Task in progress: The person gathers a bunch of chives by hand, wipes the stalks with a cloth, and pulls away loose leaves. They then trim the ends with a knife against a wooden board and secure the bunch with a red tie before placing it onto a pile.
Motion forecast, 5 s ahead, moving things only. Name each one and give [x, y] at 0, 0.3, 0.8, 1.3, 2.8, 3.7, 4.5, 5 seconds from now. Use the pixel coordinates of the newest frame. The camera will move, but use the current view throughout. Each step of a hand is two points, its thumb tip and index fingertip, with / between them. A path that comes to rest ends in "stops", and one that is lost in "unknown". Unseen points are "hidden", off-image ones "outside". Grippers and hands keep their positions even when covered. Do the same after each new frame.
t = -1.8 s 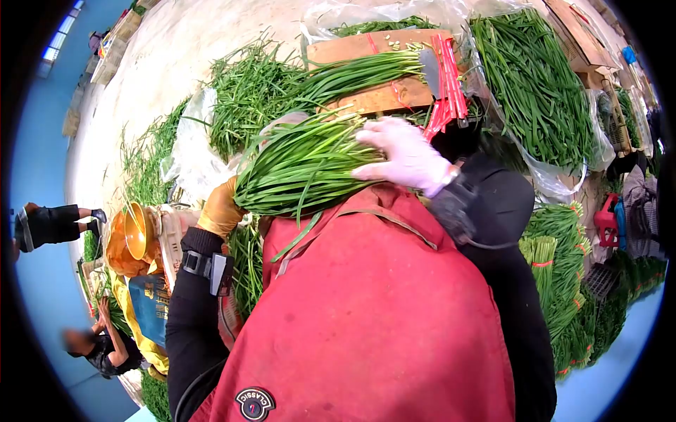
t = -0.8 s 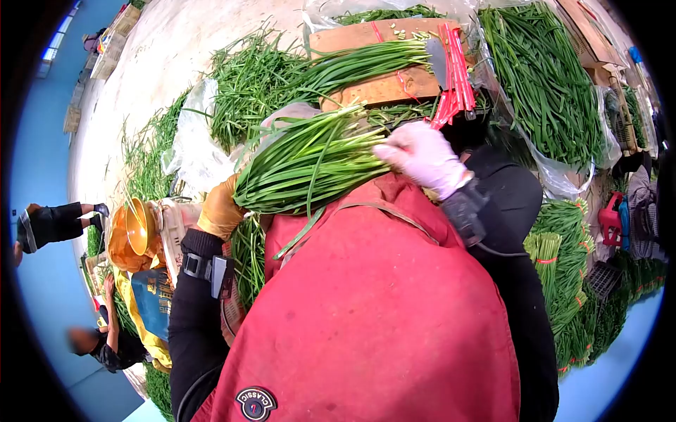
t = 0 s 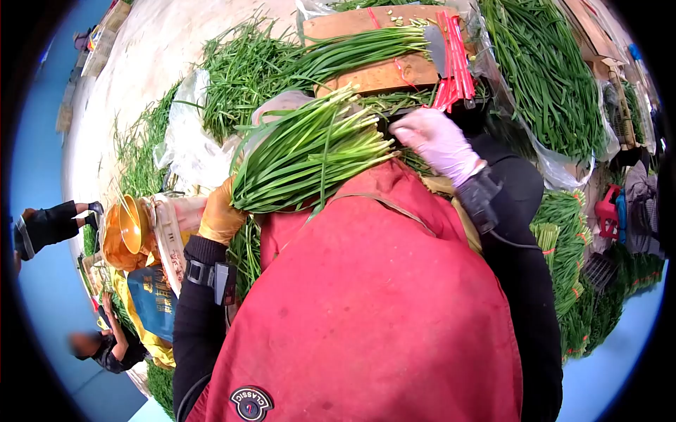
bunch of green chives: [303, 158] [298, 163] [301, 155] [303, 152] [301, 150] [304, 154] [299, 153] [305, 173]
single chive stalk: hidden hidden hidden hidden hidden hidden [433, 88] [303, 128]
left hand: [255, 199]/[257, 183] [251, 205]/[252, 188] [258, 198]/[254, 193] [264, 215]/[265, 200] [269, 222]/[270, 201] [263, 219]/[264, 206] [262, 221]/[262, 205] [244, 216]/[243, 197]
right hand: [399, 135]/[398, 128] [371, 166]/[369, 148] [408, 144]/[409, 152] [384, 129]/[387, 126] [394, 147]/[396, 154] [416, 135]/[419, 142] [503, 133]/[493, 120] [382, 126]/[373, 112]

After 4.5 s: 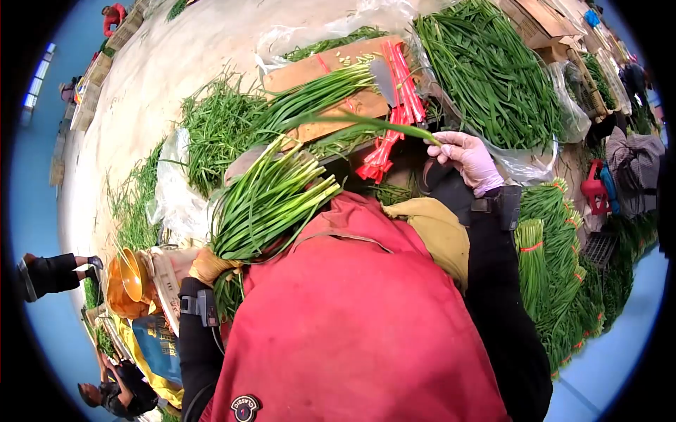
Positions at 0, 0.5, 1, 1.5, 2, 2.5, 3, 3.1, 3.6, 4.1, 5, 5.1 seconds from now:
bunch of green chives: [266, 200] [270, 217] [270, 219] [269, 220] [272, 218] [274, 219] [272, 219] [270, 223] [264, 224] [263, 229] stops
single chive stalk: [370, 122] [258, 180] [256, 185] hidden hidden hidden hidden hidden hidden hidden hidden hidden
left hand: [242, 262]/[241, 249] [224, 258]/[222, 242] [229, 260]/[233, 245] [241, 265]/[236, 248] [243, 261]/[243, 253] [246, 264]/[246, 253] [243, 262]/[244, 242] [243, 262]/[243, 243] [229, 263]/[230, 247] [226, 266]/[225, 252] [222, 268]/[224, 259] [226, 270]/[228, 262]
right hand: [442, 147]/[432, 138] [323, 168]/[313, 157] [319, 181]/[301, 172] [238, 150]/[226, 109] [338, 160]/[335, 155] [327, 161]/[320, 157] [289, 189]/[293, 181] [291, 188]/[296, 181] [285, 186]/[280, 179] [322, 173]/[325, 164] [295, 179]/[280, 168] [316, 170]/[306, 162]

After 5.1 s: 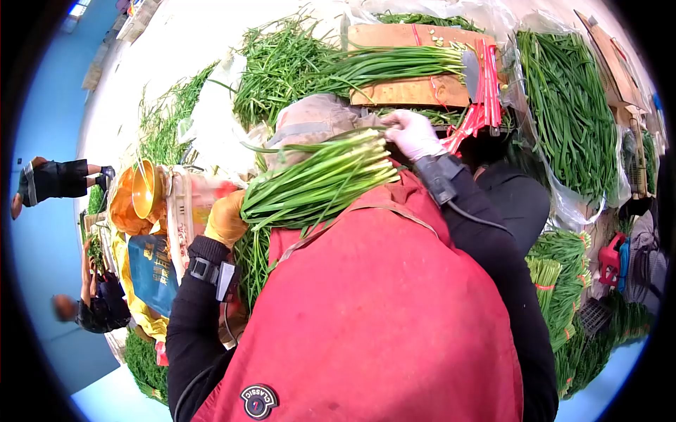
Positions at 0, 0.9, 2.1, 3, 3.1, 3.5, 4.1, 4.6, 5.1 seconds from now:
bunch of green chives: [314, 183] [322, 164] [319, 143] stops
left hand: [260, 211]/[265, 203] [276, 209]/[278, 195] [278, 213]/[281, 200] [283, 214]/[287, 205] [285, 213]/[288, 204] [286, 214]/[289, 204] [285, 214]/[288, 202] [282, 214]/[287, 197] [285, 214]/[289, 196]
right hand: [390, 135]/[381, 124] [426, 116]/[420, 114] [381, 82]/[378, 68] [405, 129]/[399, 103] [383, 145]/[368, 128] [429, 109]/[421, 96] [427, 105]/[417, 114] [400, 119]/[393, 107] [423, 104]/[420, 101]

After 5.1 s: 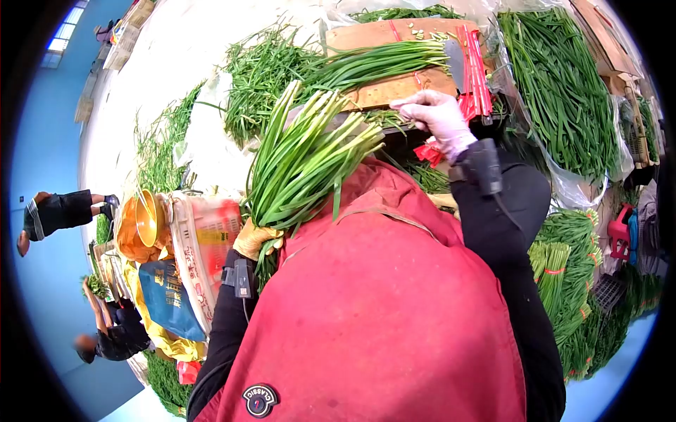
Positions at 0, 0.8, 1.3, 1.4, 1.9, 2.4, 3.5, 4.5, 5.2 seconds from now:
bunch of green chives: [301, 158] [298, 159] [297, 161] [297, 159] [297, 160] [293, 163] [296, 163] [273, 206] [146, 182]
gray-brown cloth: [297, 113] [297, 113] [297, 113] [297, 113] [297, 113] [297, 113] [297, 113] [319, 136] [255, 190]
loose chive leaf: hidden [389, 171] [372, 187] [372, 187] [372, 187] hidden hidden hidden hidden
left hand: [281, 232]/[283, 214] [277, 232]/[281, 216] [279, 233]/[281, 215] [279, 233]/[281, 215] [278, 233]/[282, 215] [278, 235]/[280, 220] [280, 236]/[280, 225] [256, 270]/[251, 253] [139, 248]/[131, 225]
right hand: [404, 107]/[401, 103] [417, 130]/[414, 128] [380, 128]/[377, 131] [373, 132]/[376, 138] [405, 151]/[404, 153] [377, 103]/[376, 104] [375, 119]/[372, 119] [354, 159]/[354, 136] [302, 130]/[301, 144]

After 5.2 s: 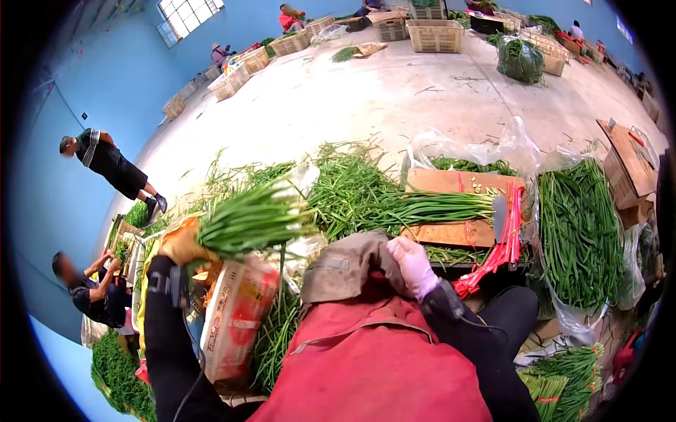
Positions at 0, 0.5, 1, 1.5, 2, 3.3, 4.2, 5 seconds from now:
bunch of green chives: [251, 219] [318, 219] [319, 272] [310, 277] [309, 283] [305, 287] [332, 227] [327, 279]
gray-brown cloth: [349, 267] [344, 287] [381, 287] [388, 269] [363, 265] [356, 257] [378, 271] [371, 291]
left hand: [217, 259]/[220, 239] [277, 254]/[276, 239] [286, 307]/[287, 292] [274, 309]/[278, 291] [276, 316]/[282, 299] [278, 298]/[285, 291] [269, 241]/[295, 223] [268, 303]/[295, 285]
right hand: [388, 243]/[383, 251] [374, 300]/[372, 278] [409, 271]/[404, 271] [419, 228]/[413, 232] [346, 253]/[336, 242] [349, 260]/[346, 253] [448, 249]/[440, 245] [381, 274]/[385, 273]

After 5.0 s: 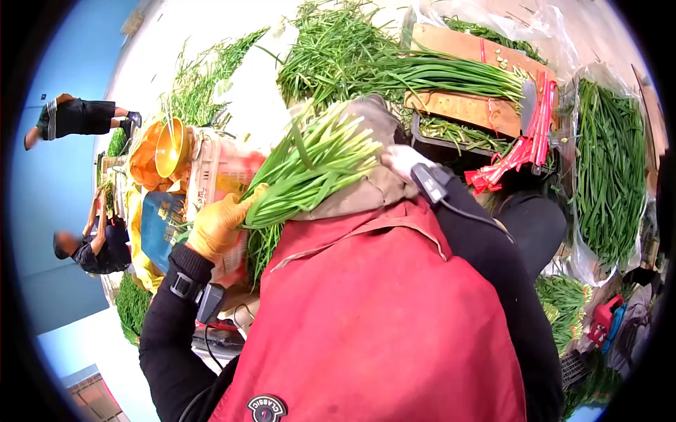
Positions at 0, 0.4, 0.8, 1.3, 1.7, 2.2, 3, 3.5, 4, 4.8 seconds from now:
bunch of green chives: [308, 171] [301, 179] [310, 174] [308, 176] [312, 173] [316, 178] [325, 175] [320, 172] [331, 170] [336, 173]
gray-brown cloth: [370, 181] [348, 97] [376, 193] [364, 100] [382, 193] [401, 182] stops
left hand: [236, 219]/[265, 189] [235, 212]/[264, 188] [238, 209]/[269, 188] [240, 212]/[271, 190] [244, 216]/[269, 191] [246, 212]/[275, 190] [244, 211]/[277, 190] [244, 211]/[278, 189] [253, 215]/[278, 193] [251, 221]/[283, 193]
right hand: [382, 154]/[387, 152] [322, 132]/[318, 124] [390, 169]/[389, 167] [332, 126]/[329, 119] [407, 177]/[403, 172] [338, 125]/[355, 127] [374, 110]/[367, 99] [347, 92]/[350, 88] [375, 140]/[372, 134] [417, 160]/[410, 150]

